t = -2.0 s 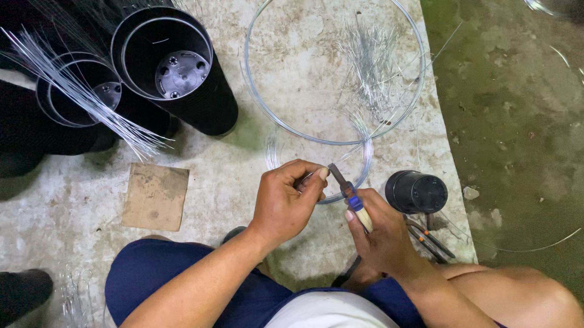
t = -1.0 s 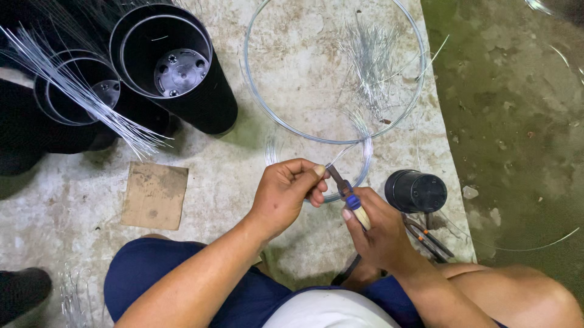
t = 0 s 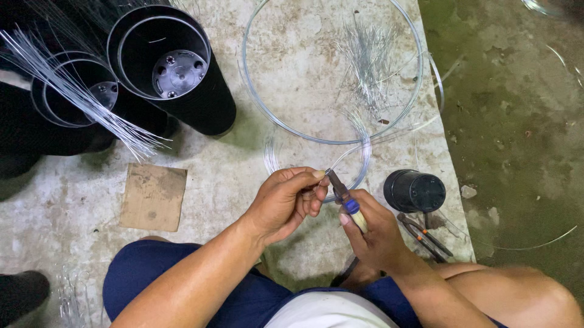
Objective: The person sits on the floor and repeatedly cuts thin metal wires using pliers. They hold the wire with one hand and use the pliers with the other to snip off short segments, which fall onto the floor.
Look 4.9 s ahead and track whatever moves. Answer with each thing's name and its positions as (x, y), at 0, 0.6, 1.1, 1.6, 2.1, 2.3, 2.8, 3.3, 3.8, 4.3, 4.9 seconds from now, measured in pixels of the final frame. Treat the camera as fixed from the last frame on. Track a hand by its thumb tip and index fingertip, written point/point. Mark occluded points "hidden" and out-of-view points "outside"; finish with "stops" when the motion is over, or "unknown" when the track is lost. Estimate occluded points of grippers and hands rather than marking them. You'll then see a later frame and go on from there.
pliers with blue and cream handles: (349, 202) (350, 205) (353, 206) (410, 151) (365, 197) (358, 202) (359, 203) (360, 205) (361, 203) (355, 195) (357, 197)
thin looped metal wire: (328, 170) (330, 174) (332, 177) (336, 177) (335, 174) (335, 177) (337, 180) (340, 182) (333, 181) (325, 175) (327, 177)
left hand: (317, 173)/(325, 184) (320, 176)/(326, 189) (320, 178)/(329, 190) (330, 188)/(339, 184) (322, 183)/(333, 187) (322, 185)/(333, 189) (324, 187)/(335, 193) (328, 190)/(337, 198) (327, 196)/(325, 191) (324, 184)/(322, 183) (329, 186)/(329, 192)
right hand: (342, 217)/(342, 204) (344, 219)/(338, 206) (345, 211)/(342, 204) (398, 159)/(398, 167) (356, 210)/(350, 201) (348, 215)/(342, 200) (349, 212)/(344, 199) (350, 213)/(346, 203) (353, 211)/(354, 204) (352, 208)/(352, 192) (354, 212)/(351, 196)

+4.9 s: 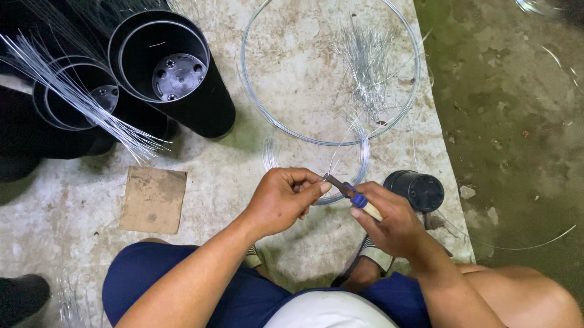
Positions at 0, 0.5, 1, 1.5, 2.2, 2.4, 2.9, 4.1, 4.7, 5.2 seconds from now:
pliers with blue and cream handles: (356, 198) (355, 196) (419, 156) (432, 183) (431, 191) stops
thin looped metal wire: (326, 178) (324, 176) (327, 174) (324, 171) (328, 179) (332, 179) (329, 181) (305, 181) (296, 169) (319, 186)
left hand: (328, 186)/(328, 192) (325, 184)/(323, 192) (330, 182)/(330, 188) (324, 177)/(330, 182) (328, 178)/(335, 182) (333, 182)/(340, 187) (328, 172)/(333, 178) (282, 139)/(292, 147) (270, 131)/(281, 135) (268, 122)/(277, 129)
right hand: (353, 212)/(350, 196) (356, 209)/(358, 194) (412, 162)/(423, 166) (419, 192)/(438, 193) (334, 186)/(328, 193) (346, 186)/(337, 194) (336, 193)/(336, 205) (366, 274)/(374, 278) (369, 269)/(373, 277) (367, 237)/(369, 227)

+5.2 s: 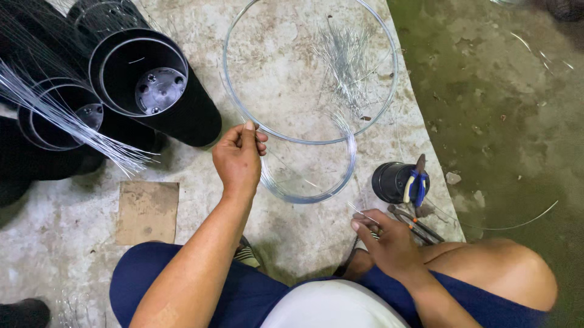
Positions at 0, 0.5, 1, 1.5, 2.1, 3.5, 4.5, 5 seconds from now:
thin looped metal wire: (306, 180) (300, 172) (293, 167) (289, 170) hidden hidden hidden hidden
thin curved metal wire: hidden hidden hidden hidden hidden hidden (379, 172) (367, 187)
left hand: (250, 122)/(260, 128) (259, 126)/(267, 133) (259, 122)/(268, 126) (247, 121)/(258, 124) (277, 130)/(254, 117) (295, 141)/(284, 124) (308, 162)/(302, 152) (293, 159)/(275, 152)
right hand: (356, 226)/(358, 216) (347, 208)/(345, 202) (334, 219)/(325, 223) (339, 222)/(331, 222) (358, 192)/(351, 194) (335, 188)/(335, 193) (386, 162)/(382, 161) (393, 161)/(385, 160)

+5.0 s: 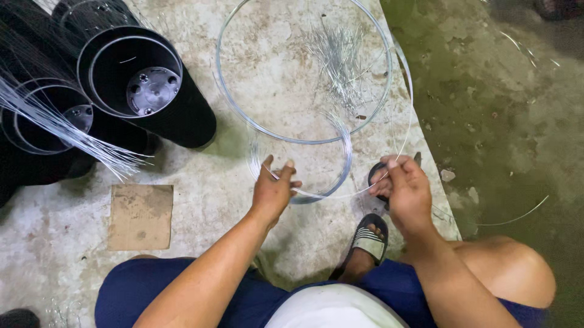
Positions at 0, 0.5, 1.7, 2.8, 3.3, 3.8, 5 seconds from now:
thin curved metal wire: (365, 190) (357, 197) (323, 164) (286, 197) (307, 193) (311, 182) (325, 188)
left hand: (291, 162)/(272, 155) (245, 147)/(251, 136) (311, 171)/(316, 165) (281, 153)/(292, 150) (252, 154)/(266, 153) (230, 149)/(245, 148) (321, 193)/(320, 179)
right hand: (391, 162)/(383, 161) (388, 172)/(387, 159) (333, 170)/(338, 148) (291, 210)/(289, 206) (341, 204)/(344, 199) (363, 196)/(366, 192) (330, 191)/(329, 191)

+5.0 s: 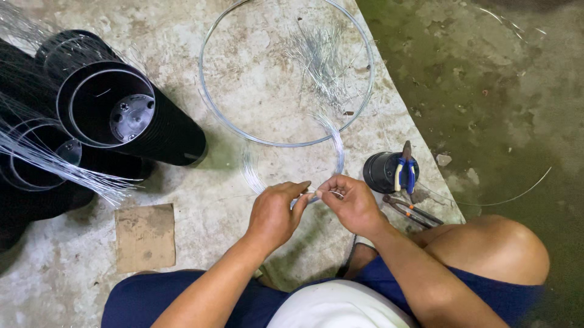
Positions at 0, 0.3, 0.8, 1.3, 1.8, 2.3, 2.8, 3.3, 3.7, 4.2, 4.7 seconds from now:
thin curved metal wire: (315, 191) (316, 194) (315, 193) (316, 194) (313, 195) (316, 200) (318, 201) (316, 203) (315, 199) (315, 197) (315, 203)
left hand: (309, 197)/(307, 184) (313, 198)/(315, 194) (311, 193)/(314, 192) (311, 193)/(314, 192) (310, 196)/(307, 199) (314, 198)/(309, 213) (315, 208)/(311, 207) (315, 204)/(312, 218) (310, 202)/(307, 204) (311, 202)/(308, 205) (312, 204)/(313, 216)
right hand: (321, 193)/(320, 194) (320, 198)/(319, 199) (324, 197)/(319, 197) (325, 195)/(322, 197) (319, 199)/(317, 199) (323, 212)/(324, 202) (330, 205)/(327, 209) (327, 217)/(322, 206) (328, 198)/(323, 201) (323, 201)/(320, 203) (317, 210)/(319, 204)

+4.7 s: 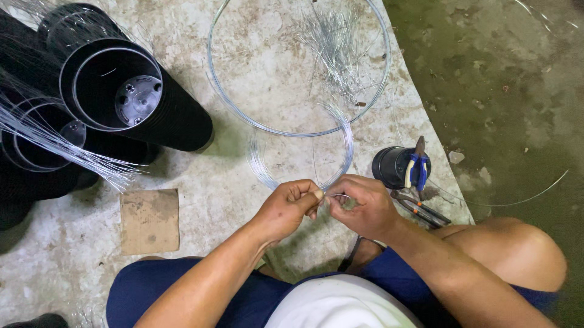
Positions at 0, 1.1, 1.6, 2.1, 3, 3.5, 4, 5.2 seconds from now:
thin curved metal wire: (325, 194) (331, 189) (332, 184) (316, 170) (234, 168) (270, 162) (308, 168) (316, 170)
left hand: (322, 195)/(322, 208) (324, 195)/(327, 192) (326, 190)/(328, 189) (302, 185)/(303, 178) (253, 169)/(252, 163) (255, 163)/(255, 163) (296, 170)/(295, 166) (306, 177)/(305, 172)
right hand: (327, 201)/(330, 195) (338, 193)/(338, 188) (342, 185)/(338, 183) (342, 157)/(324, 160) (164, 171)/(167, 170) (285, 178)/(283, 176) (330, 160)/(327, 159) (330, 163)/(330, 163)

